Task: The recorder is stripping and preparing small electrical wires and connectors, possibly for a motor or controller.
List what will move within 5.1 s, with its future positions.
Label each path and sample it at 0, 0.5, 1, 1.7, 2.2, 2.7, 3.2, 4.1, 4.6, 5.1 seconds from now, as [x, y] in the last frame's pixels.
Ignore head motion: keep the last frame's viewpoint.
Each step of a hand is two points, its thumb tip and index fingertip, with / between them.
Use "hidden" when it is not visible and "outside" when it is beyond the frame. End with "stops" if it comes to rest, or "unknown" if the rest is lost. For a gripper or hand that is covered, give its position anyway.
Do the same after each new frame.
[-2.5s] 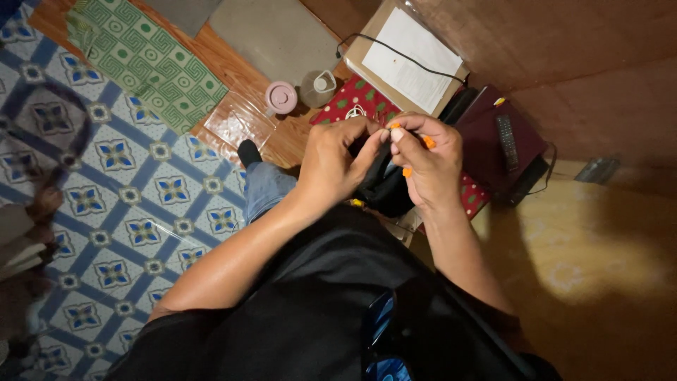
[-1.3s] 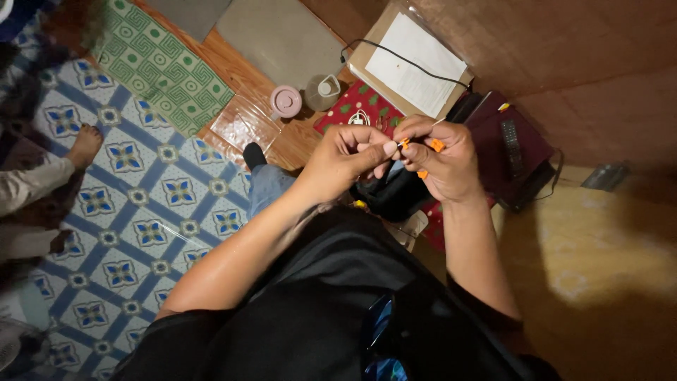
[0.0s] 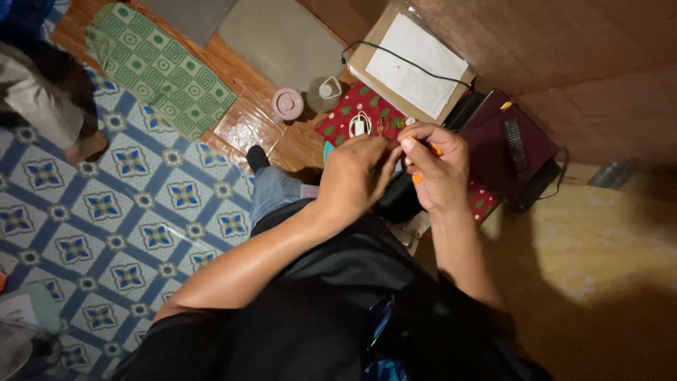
thin black cable with orange end cap: [400, 146] [404, 150] [401, 147] [381, 109] [330, 91] [325, 99] [340, 107] [383, 141] [382, 148] [391, 145]
orange-handled wire stripper: [425, 159] [431, 160] [433, 153] [421, 160] [437, 200] hidden hidden hidden hidden hidden
orange plastic cable guide holder: hidden hidden hidden hidden hidden hidden hidden [415, 162] [425, 165] [429, 153]
left hand: [396, 160]/[393, 151] [400, 157]/[396, 153] [395, 151]/[398, 150] [376, 117]/[383, 120] [328, 104]/[337, 98] [325, 108]/[324, 102] [336, 114]/[337, 107] [400, 165]/[407, 150] [399, 169]/[400, 156] [404, 171]/[403, 163]
right hand: [409, 141]/[409, 138] [410, 148]/[408, 140] [417, 142]/[411, 128] [432, 150]/[433, 133] [440, 184]/[439, 176] [404, 208]/[409, 197] [394, 210]/[402, 199] [408, 171]/[416, 154] [421, 172]/[439, 150] [434, 159]/[436, 139]

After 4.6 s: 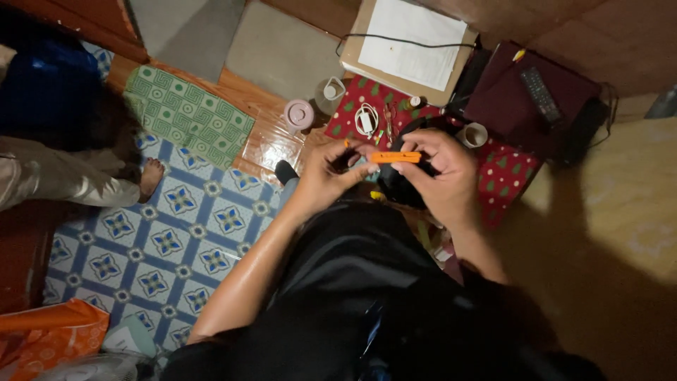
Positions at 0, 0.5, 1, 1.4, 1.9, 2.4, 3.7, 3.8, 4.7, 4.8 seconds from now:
thin black cable with orange end cap: [352, 151] [360, 145] [363, 135] [360, 136] [364, 143] [361, 153] [362, 148] [364, 147] [392, 133] [397, 132]
orange plastic cable guide holder: [396, 157] [396, 144] [399, 132] [379, 129] [378, 132] [373, 130] [375, 129] [377, 128] [398, 111] [405, 110]
left hand: [374, 168]/[374, 153] [380, 168]/[379, 159] [359, 151]/[365, 143] [353, 148]/[359, 159] [359, 155]/[353, 160] [359, 162]/[347, 162] [366, 166]/[357, 163] [368, 165]/[359, 163] [389, 144]/[389, 142] [392, 140]/[395, 140]
right hand: [395, 165]/[404, 138] [402, 148]/[399, 128] [411, 126]/[404, 110] [389, 127]/[385, 110] [385, 131]/[380, 111] [380, 134]/[376, 117] [379, 131]/[374, 117] [380, 130]/[374, 118] [404, 110]/[397, 100] [409, 108]/[403, 95]

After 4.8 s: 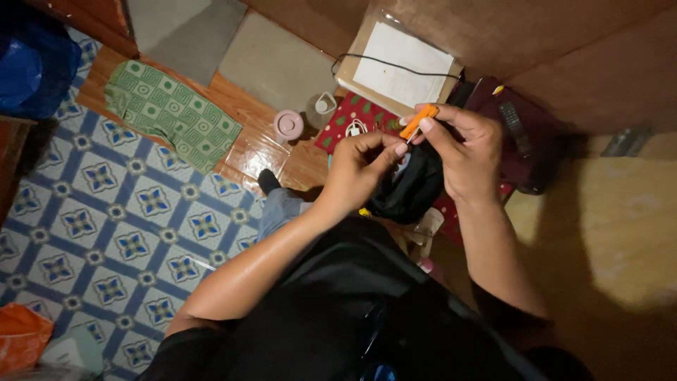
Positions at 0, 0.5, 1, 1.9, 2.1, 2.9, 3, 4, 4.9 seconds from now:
thin black cable with orange end cap: [407, 142] [409, 145] [405, 147] [400, 145] [401, 144] hidden hidden hidden [313, 188]
orange plastic cable guide holder: [419, 122] [421, 124] [417, 127] [415, 124] [417, 123] [418, 120] [418, 121] [404, 124] [319, 141]
left hand: [402, 149]/[405, 150] [405, 150]/[404, 154] [403, 152]/[404, 156] [399, 148]/[397, 151] [399, 147]/[395, 150] [409, 138]/[412, 138] [408, 140]/[412, 140] [396, 140]/[402, 141] [316, 146]/[320, 149]
right hand: [423, 121]/[418, 108] [421, 125]/[419, 110] [416, 127]/[414, 109] [419, 122]/[417, 111] [424, 117]/[421, 106] [419, 122]/[417, 110] [418, 123]/[417, 112] [403, 128]/[401, 121] [370, 186]/[386, 164]

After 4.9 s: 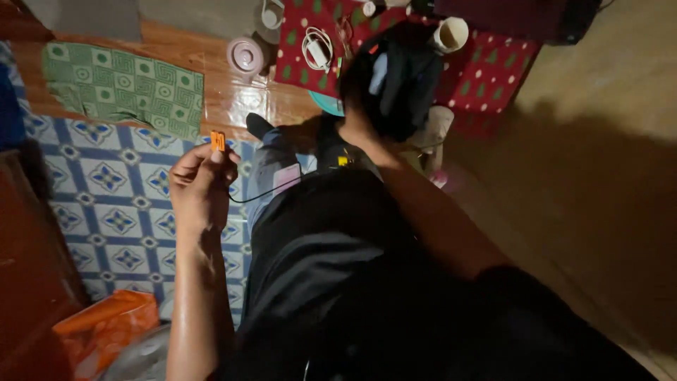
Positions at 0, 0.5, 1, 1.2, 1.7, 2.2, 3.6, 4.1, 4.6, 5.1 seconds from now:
thin black cable with orange end cap: [241, 201] [245, 191] [254, 189] [256, 187] [255, 183] [257, 176] [261, 190] [257, 200] [252, 210] hidden
orange plastic cable guide holder: [218, 143] [223, 131] [237, 126] [242, 127] [243, 128] [244, 128] [266, 138] [283, 133] [245, 152] [291, 154]
blue and silver fiber cleaver: hidden hidden hidden hidden hidden hidden [409, 83] [386, 133] [406, 128] [327, 127]
left hand: [217, 152]/[226, 150] [220, 139]/[230, 140] [232, 135]/[241, 138] [238, 136]/[246, 141] [239, 136]/[247, 140] [240, 136]/[248, 138] [261, 149]/[268, 147] [276, 145]/[288, 143] [242, 165]/[253, 161] [280, 167]/[288, 165]
right hand: [341, 120]/[348, 84] [363, 123]/[374, 92] [351, 141]/[353, 118] [400, 120]/[401, 107] [402, 94]/[403, 87] [376, 87]/[374, 68] [423, 105]/[433, 76] [451, 117]/[391, 95] [447, 103]/[404, 99] [354, 88]/[315, 94]

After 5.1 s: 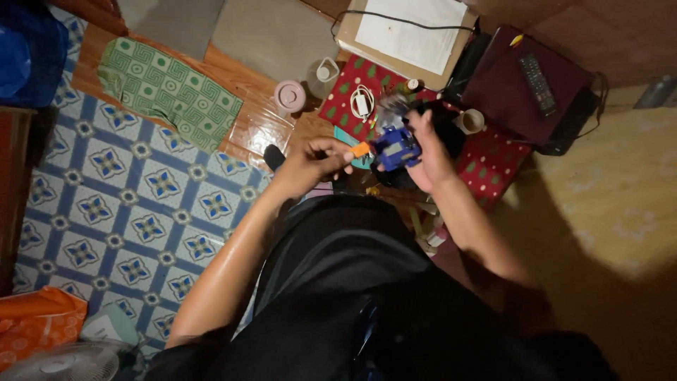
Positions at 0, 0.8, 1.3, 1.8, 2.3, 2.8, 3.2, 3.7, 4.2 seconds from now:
blue and silver fiber cleaver: [396, 140] [359, 137] [367, 132] [366, 134] [366, 134] [366, 142] [364, 144] [368, 143] [371, 128]
left hand: [348, 157]/[351, 159] [352, 155]/[353, 156] [353, 159]/[353, 156] [348, 154]/[339, 148] [346, 150]/[342, 141] [343, 148]/[340, 140] [342, 150]/[335, 144] [341, 150]/[337, 140] [350, 136]/[342, 131]
right hand: [434, 114]/[392, 114] [390, 132]/[364, 95] [366, 150]/[367, 106] [412, 101]/[387, 114] [400, 82]/[366, 96] [381, 137]/[358, 118] [382, 154]/[356, 116] [391, 166]/[369, 89] [386, 149]/[371, 101]

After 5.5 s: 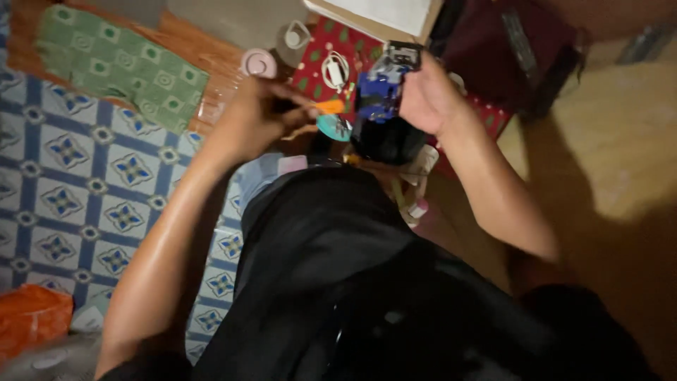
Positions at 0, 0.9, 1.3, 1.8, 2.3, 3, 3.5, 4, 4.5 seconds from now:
thin black cable with orange end cap: hidden hidden [327, 112] [338, 110] [283, 80] [330, 100] [328, 101] [248, 66] [241, 48]
orange plastic cable guide holder: [328, 107] [350, 105] [358, 106] [356, 103] [421, 139] hidden hidden hidden hidden
left hand: [311, 118]/[310, 116] [336, 115]/[334, 111] [341, 116]/[338, 113] [331, 118]/[333, 102] [278, 94]/[282, 76] [326, 108]/[329, 100] [324, 107]/[325, 104] [247, 79]/[242, 72] [251, 63]/[257, 59]
right hand: [413, 41]/[378, 63] [382, 116]/[384, 96] [353, 111]/[351, 98] [351, 109]/[353, 98] [423, 129]/[419, 129] [386, 116]/[384, 102] [339, 97]/[339, 85] [353, 74]/[354, 74] [353, 60]/[355, 61]

